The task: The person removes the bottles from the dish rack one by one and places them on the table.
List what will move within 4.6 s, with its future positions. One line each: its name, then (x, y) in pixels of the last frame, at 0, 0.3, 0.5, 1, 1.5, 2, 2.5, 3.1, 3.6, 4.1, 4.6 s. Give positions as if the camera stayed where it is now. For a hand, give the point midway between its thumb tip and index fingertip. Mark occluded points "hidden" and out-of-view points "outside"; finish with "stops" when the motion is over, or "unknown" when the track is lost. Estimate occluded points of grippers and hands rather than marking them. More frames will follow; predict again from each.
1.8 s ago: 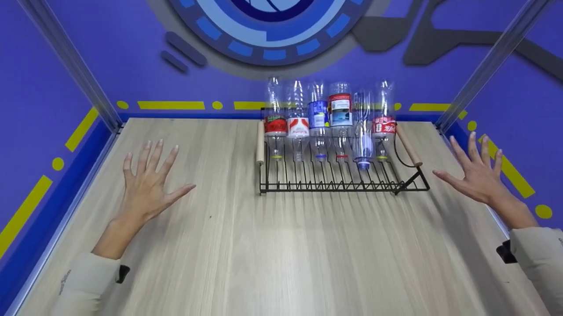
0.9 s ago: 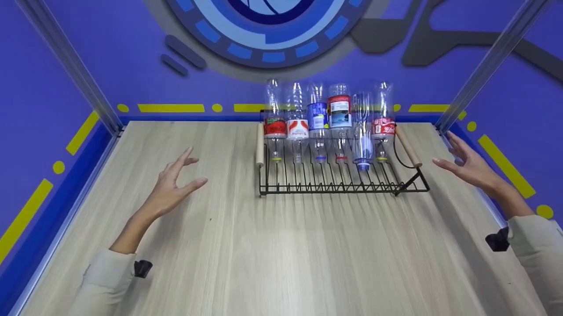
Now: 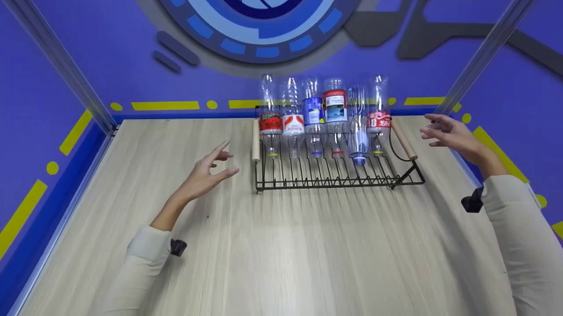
clear cola bottle with red label and yellow neck ring: (379, 116) (379, 116) (379, 116) (379, 116) (378, 115) (378, 115) (380, 111) (385, 108) (389, 110) (377, 118) (357, 127)
left hand: (236, 158) (250, 154) (257, 153) (264, 155) stops
right hand: (426, 127) (411, 122) (402, 120) (391, 115) (383, 120) (381, 122) (381, 121) (389, 113) (394, 113) (386, 117) (369, 127)

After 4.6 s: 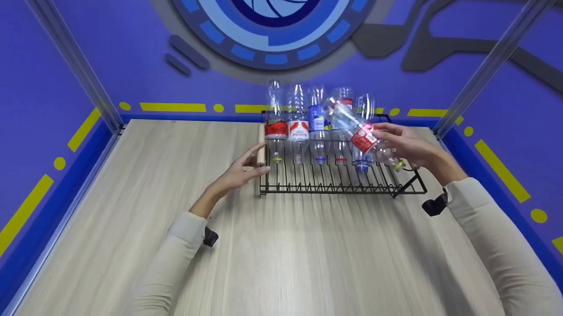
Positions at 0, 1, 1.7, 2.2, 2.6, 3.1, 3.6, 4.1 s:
clear cola bottle with red label and yellow neck ring: (362, 135) (334, 169) (326, 178) (314, 174) (297, 165) (285, 154) (275, 141) (259, 126)
left hand: (270, 159) (282, 162) (299, 179) (285, 172) (269, 163) (257, 155) (252, 153) (252, 148)
right hand: (373, 136) (346, 166) (338, 174) (356, 162) (395, 146) (406, 149) stops

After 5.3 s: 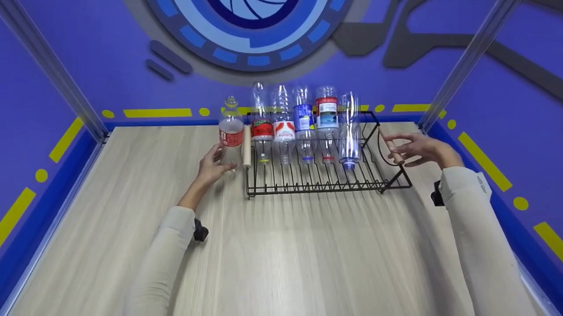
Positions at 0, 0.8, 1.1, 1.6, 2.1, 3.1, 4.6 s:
left hand: (235, 158) (235, 155) (231, 159) (240, 163) (254, 162) stops
right hand: (390, 146) (390, 146) (390, 147) (390, 147) (390, 147) (369, 129) (370, 135)

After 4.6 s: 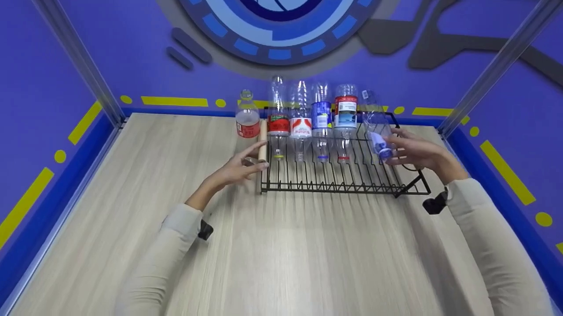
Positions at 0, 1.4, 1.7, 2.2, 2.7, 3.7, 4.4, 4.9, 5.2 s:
clear bluish bottle with blue neck: (376, 127) (341, 150) (338, 153) (332, 158) (324, 167) (314, 177) (291, 163) (253, 125) (238, 115)
left hand: (269, 156) (269, 157) (270, 154) (272, 159) (287, 171) (286, 182) (264, 172) (241, 151) (231, 146)
right hand: (389, 137) (378, 145) (375, 147) (372, 152) (363, 157) (356, 173) (400, 156) (422, 154) (420, 158)

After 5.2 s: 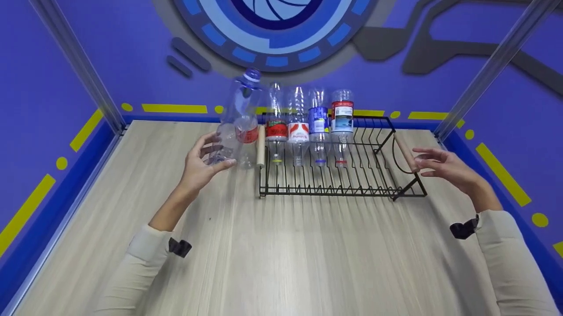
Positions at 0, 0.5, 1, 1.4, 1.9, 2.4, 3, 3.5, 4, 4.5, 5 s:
clear bluish bottle with blue neck: (236, 121) (215, 117) (211, 125) (214, 126) (214, 130) (219, 135) (224, 135) stops
left hand: (230, 151) (221, 150) (223, 152) (224, 152) (222, 153) (225, 158) (229, 157) (221, 160) (231, 173) (255, 163) (268, 167)

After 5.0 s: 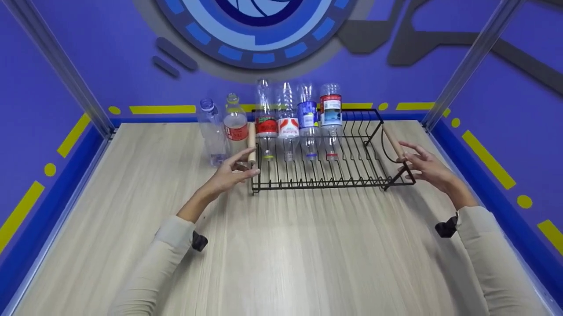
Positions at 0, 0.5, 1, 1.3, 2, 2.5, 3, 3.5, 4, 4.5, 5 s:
clear water bottle with red and white picture label: (331, 121) (331, 121) (331, 121) (331, 121) (331, 121) (331, 121) (332, 120) (343, 117) (351, 109) (345, 111) (328, 128)
right hand: (404, 152) (407, 145) (385, 122) (359, 120) (341, 126) (339, 127) (340, 129) (351, 125) (358, 119) (360, 122) (350, 134)

